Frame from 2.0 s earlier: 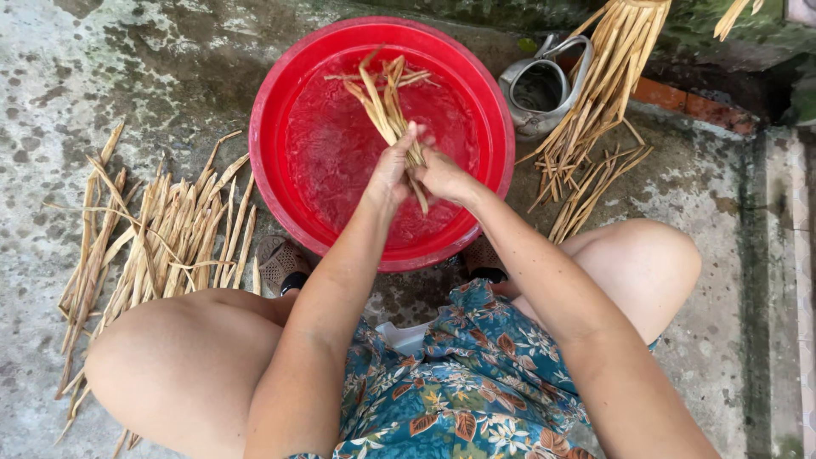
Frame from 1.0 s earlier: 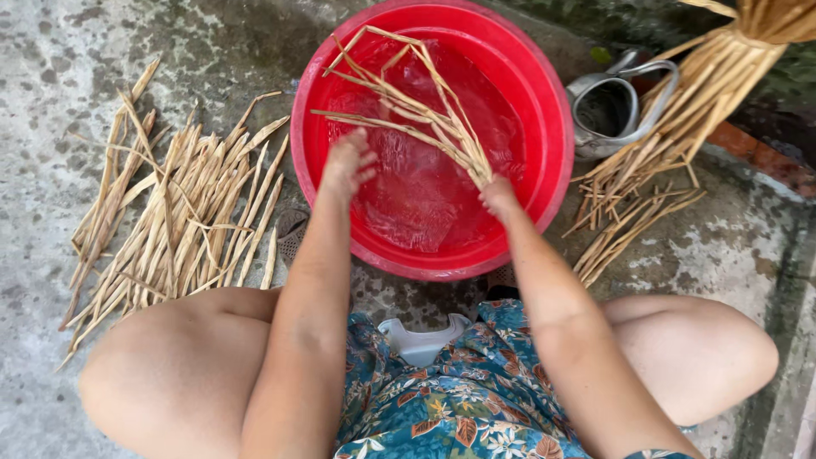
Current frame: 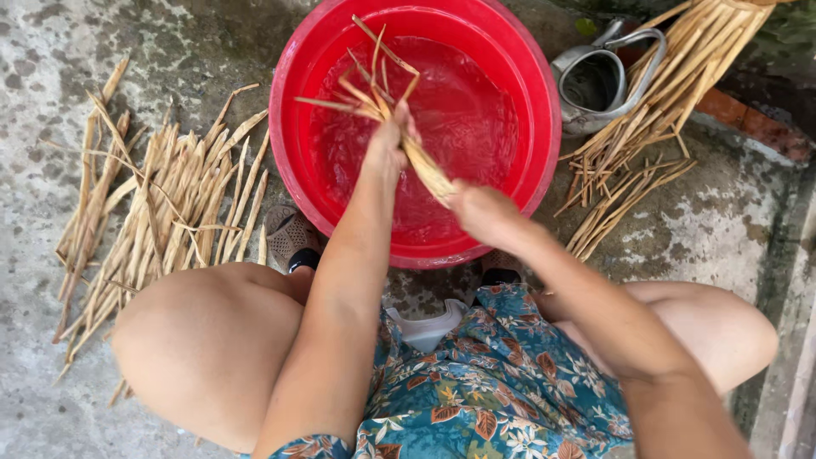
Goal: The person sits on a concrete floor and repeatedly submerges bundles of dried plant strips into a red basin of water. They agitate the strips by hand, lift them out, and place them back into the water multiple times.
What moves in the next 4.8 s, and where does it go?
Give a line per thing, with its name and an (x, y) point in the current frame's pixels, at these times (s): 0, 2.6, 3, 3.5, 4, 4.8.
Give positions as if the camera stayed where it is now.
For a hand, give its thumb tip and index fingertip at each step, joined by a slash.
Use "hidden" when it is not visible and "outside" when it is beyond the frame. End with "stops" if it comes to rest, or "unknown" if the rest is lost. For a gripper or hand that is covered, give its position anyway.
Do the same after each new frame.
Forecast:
second bundle of dried plant strips: hidden hidden hidden (255, 232) (194, 197) (318, 157)
left hand: (391, 102)/(397, 109) (220, 224)/(215, 223) (245, 219)/(202, 194) (254, 229)/(248, 227) (218, 209)/(195, 200) outside/(260, 12)
right hand: (451, 204)/(459, 214) (593, 94)/(572, 72) (553, 128)/(545, 108) (538, 130)/(530, 109) (542, 122)/(534, 101) (554, 117)/(544, 91)

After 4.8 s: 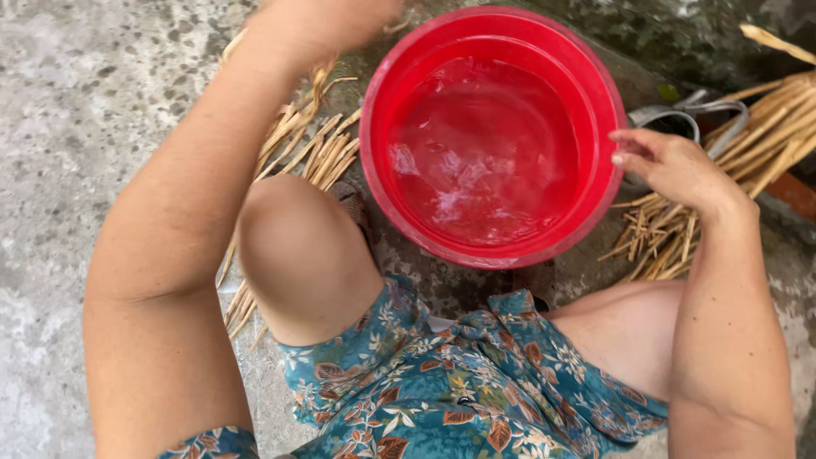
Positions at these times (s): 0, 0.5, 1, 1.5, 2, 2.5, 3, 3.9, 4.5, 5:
second bundle of dried plant strips: (388, 152) (457, 148) (454, 157) (454, 165) (459, 145) (465, 158) (455, 162) (450, 171) (459, 172) (477, 163)
left hand: (391, 0)/(385, 13) (461, 129)/(447, 117) (436, 184)/(427, 200) (400, 147)/(404, 149) (431, 75)/(440, 82) (446, 186)/(420, 171) (465, 198)/(454, 195) (465, 199)/(458, 201) (475, 242)/(477, 240) (452, 190)/(454, 186)
right hand: (619, 162)/(615, 137) (630, 179)/(629, 153) (554, 191)/(554, 170) (542, 186)/(547, 178) (626, 88)/(616, 97) (498, 195)/(509, 191) (493, 205)/(491, 204) (476, 224)/(473, 228) (469, 221)/(470, 221) (485, 211)/(486, 208)

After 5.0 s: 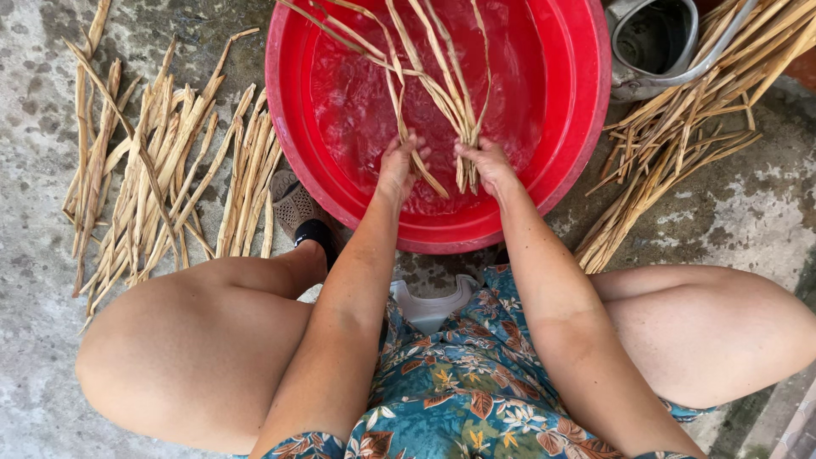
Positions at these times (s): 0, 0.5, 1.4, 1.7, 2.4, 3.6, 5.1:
second bundle of dried plant strips: (436, 92) (426, 99) (430, 75) (429, 83) (460, 69) (466, 84) (398, 71)
left hand: (414, 135)/(415, 129) (433, 142)/(446, 150) (449, 172)/(438, 179) (442, 148)/(442, 161) (491, 171)/(477, 172) (458, 149)/(470, 146) (442, 165)/(439, 158)
right hand: (456, 149)/(456, 145) (438, 175)/(436, 171) (465, 118)/(460, 119) (456, 136)/(454, 136) (473, 101)/(466, 105) (533, 53)/(538, 50) (405, 135)/(402, 133)

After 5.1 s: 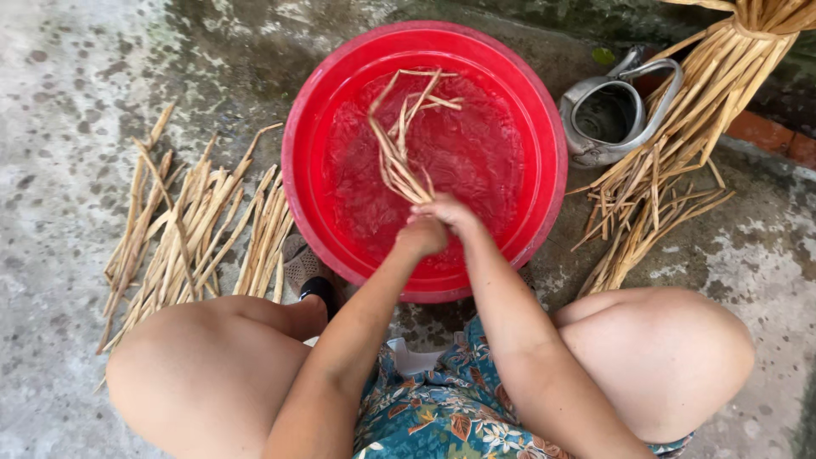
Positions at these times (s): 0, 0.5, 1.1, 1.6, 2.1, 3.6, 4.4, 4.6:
second bundle of dried plant strips: (400, 153) (451, 145) (432, 150) (416, 66) (396, 131) (434, 140) (397, 99) (404, 135)
left hand: (441, 230)/(439, 224) (406, 171)/(417, 197) (465, 223)/(459, 230) (370, 122)/(383, 131) (400, 230)/(398, 232) (430, 181)/(431, 201) (391, 184)/(391, 183) (407, 233)/(402, 230)
right hand: (406, 204)/(404, 203) (521, 146)/(501, 147) (441, 159)/(428, 167) (544, 95)/(505, 93) (406, 213)/(420, 197) (425, 144)/(404, 156) (449, 183)/(454, 183) (428, 210)/(436, 207)

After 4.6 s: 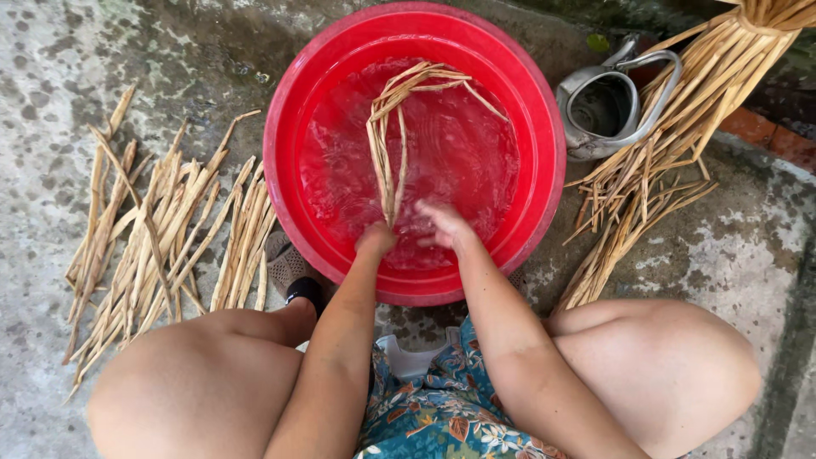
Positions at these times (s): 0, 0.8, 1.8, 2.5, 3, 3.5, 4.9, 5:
second bundle of dried plant strips: (389, 121) (394, 149) (451, 168) (395, 125) (387, 143) (464, 161) (406, 149) (431, 148)
left hand: (394, 224)/(388, 221) (449, 215)/(435, 220) (418, 198)/(423, 194) (400, 229)/(395, 224) (417, 224)/(419, 223) (446, 208)/(433, 208) (446, 222)/(435, 225) (453, 207)/(440, 212)
right hand: (415, 201)/(423, 197) (423, 169)/(421, 175) (449, 151)/(443, 145) (393, 191)/(410, 175) (393, 197)/(410, 191) (479, 134)/(474, 134) (425, 166)/(430, 170) (454, 145)/(451, 145)

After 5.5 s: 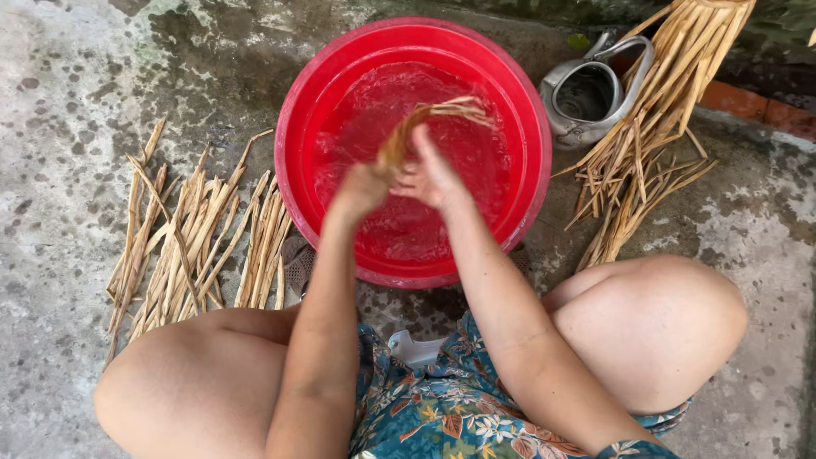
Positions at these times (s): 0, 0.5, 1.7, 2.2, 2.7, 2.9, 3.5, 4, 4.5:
second bundle of dried plant strips: (411, 125) (451, 143) (407, 143) (436, 142) (436, 161) (416, 135) (396, 161) (402, 156) (405, 155)
left hand: (397, 175)/(398, 179) (401, 157)/(413, 153) (456, 210)/(444, 231) (383, 171)/(391, 199) (438, 214)/(436, 227) (373, 170)/(374, 179) (430, 247)/(424, 246) (417, 201)/(406, 220) (381, 134)/(387, 133)
right hand: (421, 132)/(403, 149) (512, 126)/(492, 128) (425, 170)/(417, 176) (526, 123)/(496, 127) (430, 171)/(420, 171) (502, 136)/(507, 141) (388, 221)/(403, 205) (419, 214)/(416, 213) (468, 189)/(471, 190)

